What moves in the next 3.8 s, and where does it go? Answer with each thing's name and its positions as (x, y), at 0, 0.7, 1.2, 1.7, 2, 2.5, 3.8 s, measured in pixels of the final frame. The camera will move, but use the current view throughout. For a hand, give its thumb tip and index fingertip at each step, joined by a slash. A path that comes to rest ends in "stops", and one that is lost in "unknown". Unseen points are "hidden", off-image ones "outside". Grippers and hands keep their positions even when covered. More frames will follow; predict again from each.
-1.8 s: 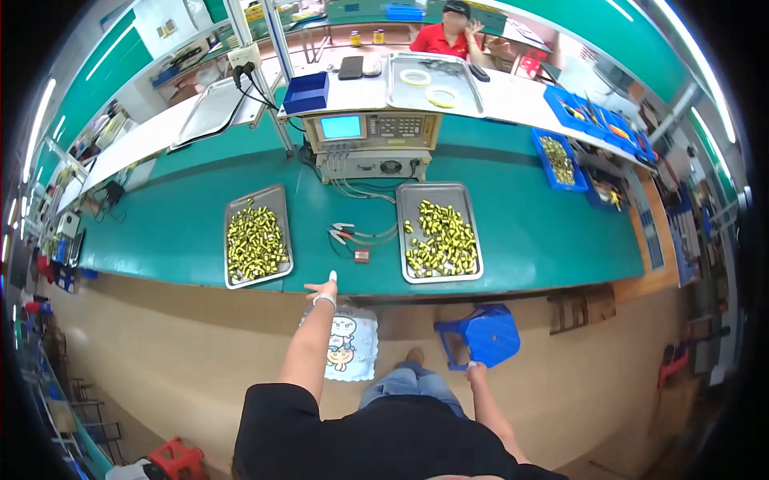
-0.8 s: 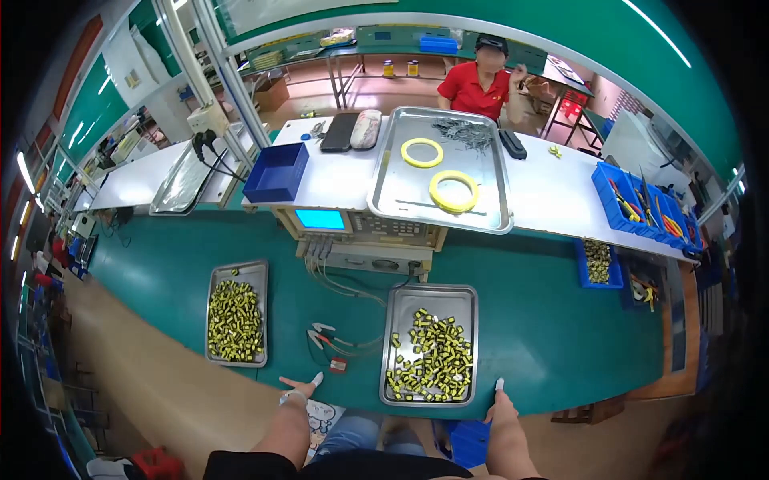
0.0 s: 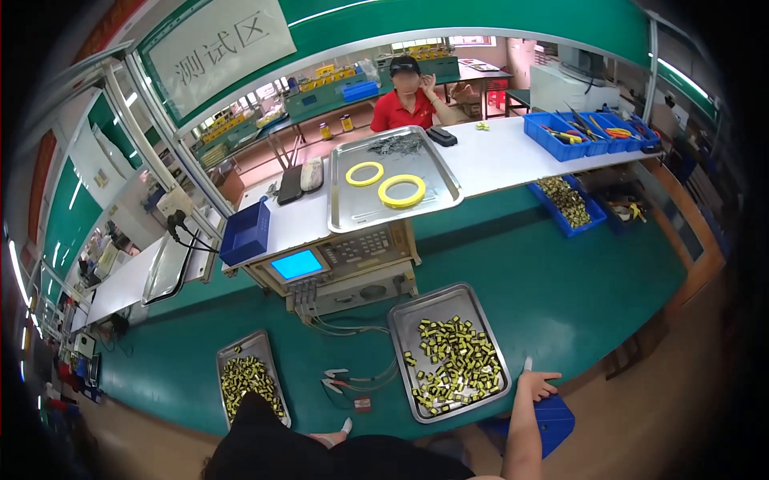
left hand: (324, 404)/(308, 419) (349, 421)/(333, 422) (293, 417)/(279, 426) (297, 431)/(280, 438) (304, 433)/(287, 441) stops
right hand: (530, 361)/(563, 377) (536, 363)/(556, 367) (536, 363)/(556, 364) (538, 377)/(556, 377) (543, 376)/(561, 379) stops

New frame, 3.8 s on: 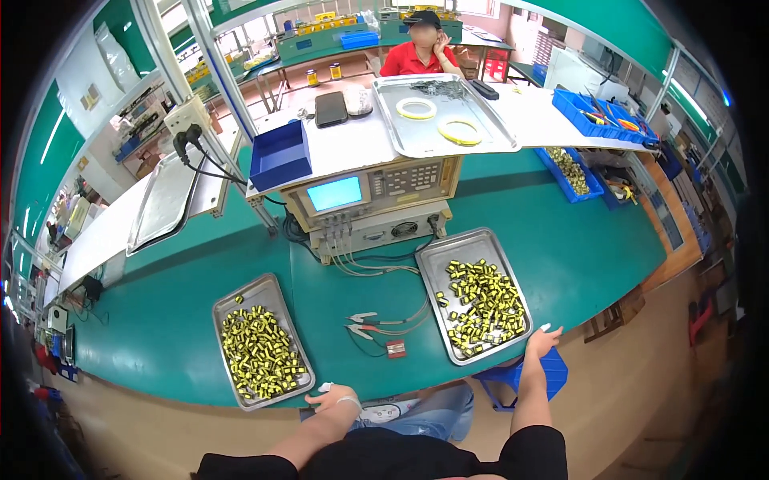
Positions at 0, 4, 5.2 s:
left hand: (320, 391)/(300, 398) outside (297, 442)/(247, 340)
right hand: (549, 324)/(564, 326) outside (328, 432)/(338, 356)

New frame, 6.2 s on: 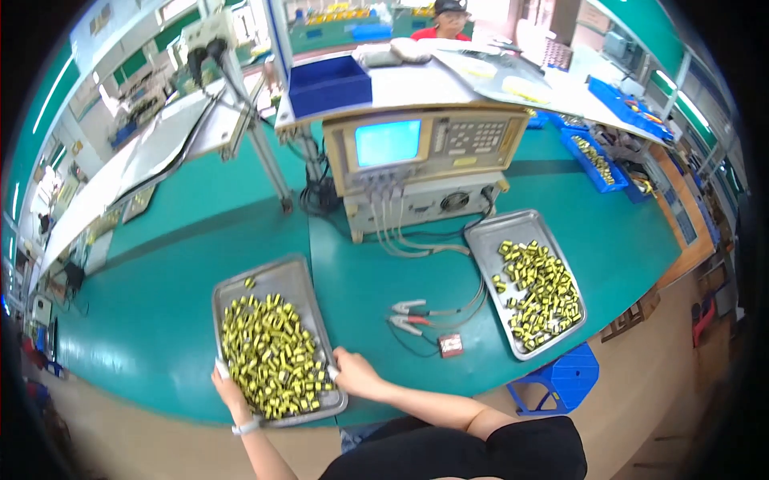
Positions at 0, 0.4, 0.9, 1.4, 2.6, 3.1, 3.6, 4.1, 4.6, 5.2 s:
metal tray of yellow transformers: (276, 342) (291, 336) (305, 330) (298, 327) stops
left hand: (217, 362)/(219, 358) (231, 347)/(231, 342) (244, 343)/(241, 335) (284, 371)/(273, 355) (238, 361)/(234, 350) (226, 347)/(227, 338) (297, 385)/(286, 375) (304, 394)/(288, 373) (307, 378)/(291, 366) (302, 375)/(284, 368)
right hand: (331, 369)/(336, 360) (349, 366)/(356, 358) (370, 362)/(375, 354) (350, 391)/(313, 359) (331, 376)/(332, 332) (310, 364)/(313, 326) (267, 299)/(262, 271) (272, 306)/(267, 285) (278, 305)/(264, 285) (274, 320)/(266, 298)

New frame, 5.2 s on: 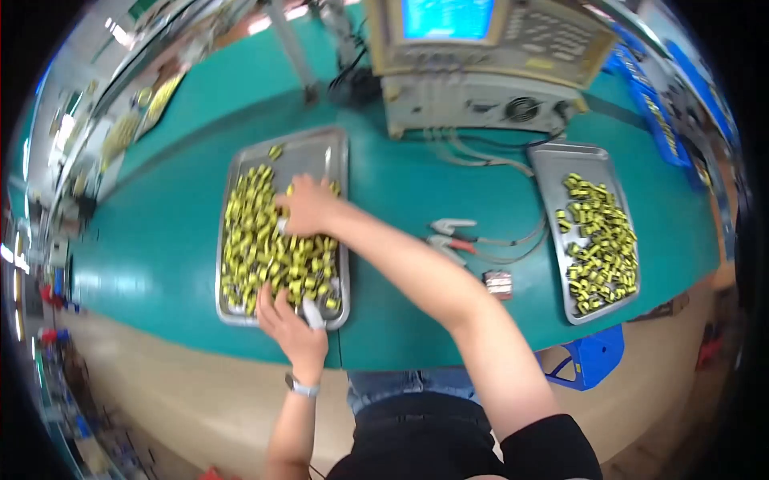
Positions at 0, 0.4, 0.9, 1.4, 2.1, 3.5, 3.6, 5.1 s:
handful of yellow transformers: (312, 206) (308, 218) (320, 237) (349, 273) (374, 279) stops
handful of yellow transformers: hidden hidden hidden hidden (310, 250) (302, 235) stops
left hand: (305, 304)/(284, 292) (306, 306)/(286, 292) (304, 304)/(283, 293) (344, 330)/(329, 296) (342, 244)/(337, 202) (290, 209)/(312, 196) (290, 208)/(311, 195) (279, 239)/(293, 201)
right hand: (282, 231)/(276, 206) (291, 239)/(288, 214) (313, 247)/(301, 224) (360, 275)/(349, 258) (367, 316)/(371, 258) (326, 257)/(285, 209) (325, 256)/(285, 207) (342, 226)/(296, 194)

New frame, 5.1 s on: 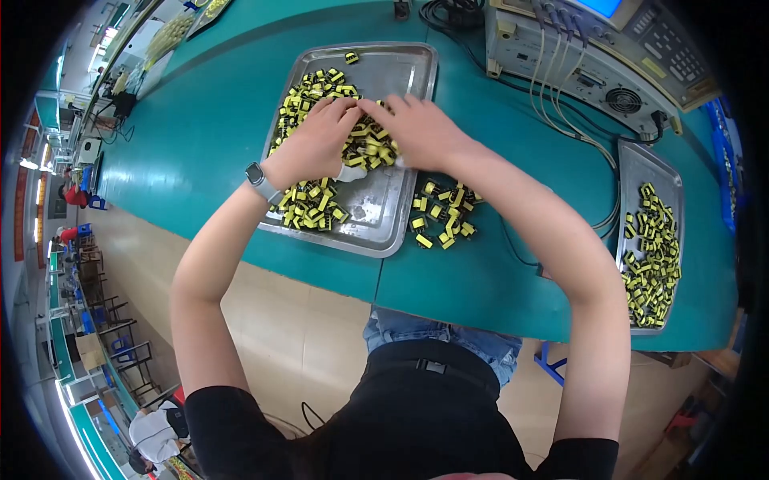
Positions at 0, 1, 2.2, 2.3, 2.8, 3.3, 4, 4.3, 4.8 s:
handful of yellow transformers: (443, 212) (443, 212) (480, 261) (482, 261) (487, 247) stops
handful of yellow transformers: (368, 140) (426, 191) (472, 248) (474, 248) (470, 238) stops
small yellow and black transformer: hidden hidden hidden hidden (516, 256) (533, 292) (564, 286) (567, 277) (557, 286)
small yellow and black transformer: hidden hidden hidden hidden hidden (519, 275) (519, 275) (521, 281) (525, 292)
left hand: (337, 146)/(363, 109) (424, 211)/(432, 167) (457, 257)/(453, 223) (459, 257)/(457, 224) (467, 254)/(462, 221) (458, 271)/(454, 237) (506, 306)/(518, 274) (490, 295)/(519, 282) (511, 298)/(518, 281)
right hand: (410, 147)/(367, 102) (434, 181)/(423, 161) (492, 261)/(484, 240) (496, 259)/(491, 239) (518, 273)/(514, 255) (525, 302)/(541, 281) (557, 296)/(573, 280) (564, 287)/(573, 266) (560, 289)/(547, 271)

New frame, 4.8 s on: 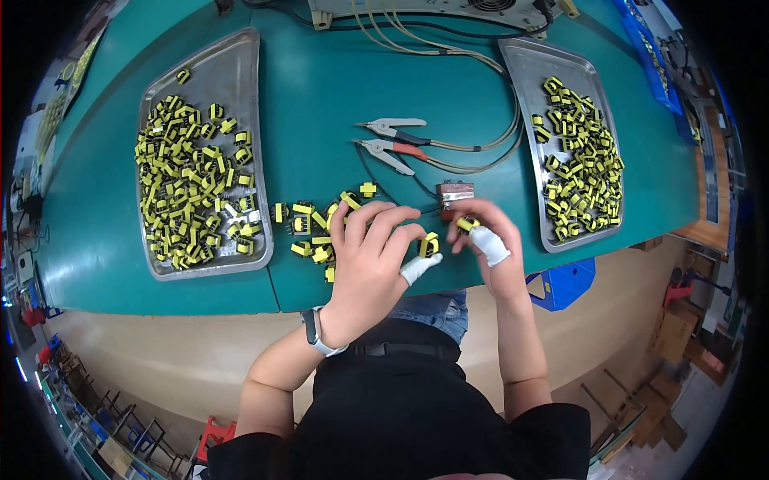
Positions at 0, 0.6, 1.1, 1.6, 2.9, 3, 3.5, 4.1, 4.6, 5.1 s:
small yellow and black transformer: (467, 224) (498, 208) (458, 248) (499, 221) (502, 207) (505, 205) hidden hidden hidden hidden
small yellow and black transformer: (429, 245) (441, 237) (451, 230) (489, 212) (500, 200) (501, 199) hidden hidden hidden hidden
small yellow and black transformer: hidden (397, 239) (430, 253) (475, 202) (496, 191) (498, 192) hidden hidden hidden hidden
small yellow and black transformer: hidden hidden hidden hidden hidden hidden (414, 246) (419, 226) (434, 226) (482, 202)
left hand: (419, 255)/(416, 236) (382, 263)/(395, 235) (428, 264)/(427, 243) (394, 242)/(402, 210) (381, 225)/(390, 204) (394, 232)/(404, 217) (362, 272)/(418, 254) (351, 252)/(386, 219) (379, 264)/(409, 246) (412, 265)/(423, 231)
right hand: (471, 227)/(450, 212) (478, 190)/(481, 190) (468, 214)/(438, 223) (472, 213)/(474, 194) (475, 192)/(483, 191) (481, 192)/(487, 187) (551, 180)/(563, 161) (430, 235)/(436, 209) (442, 239)/(444, 219) (491, 223)/(483, 200)

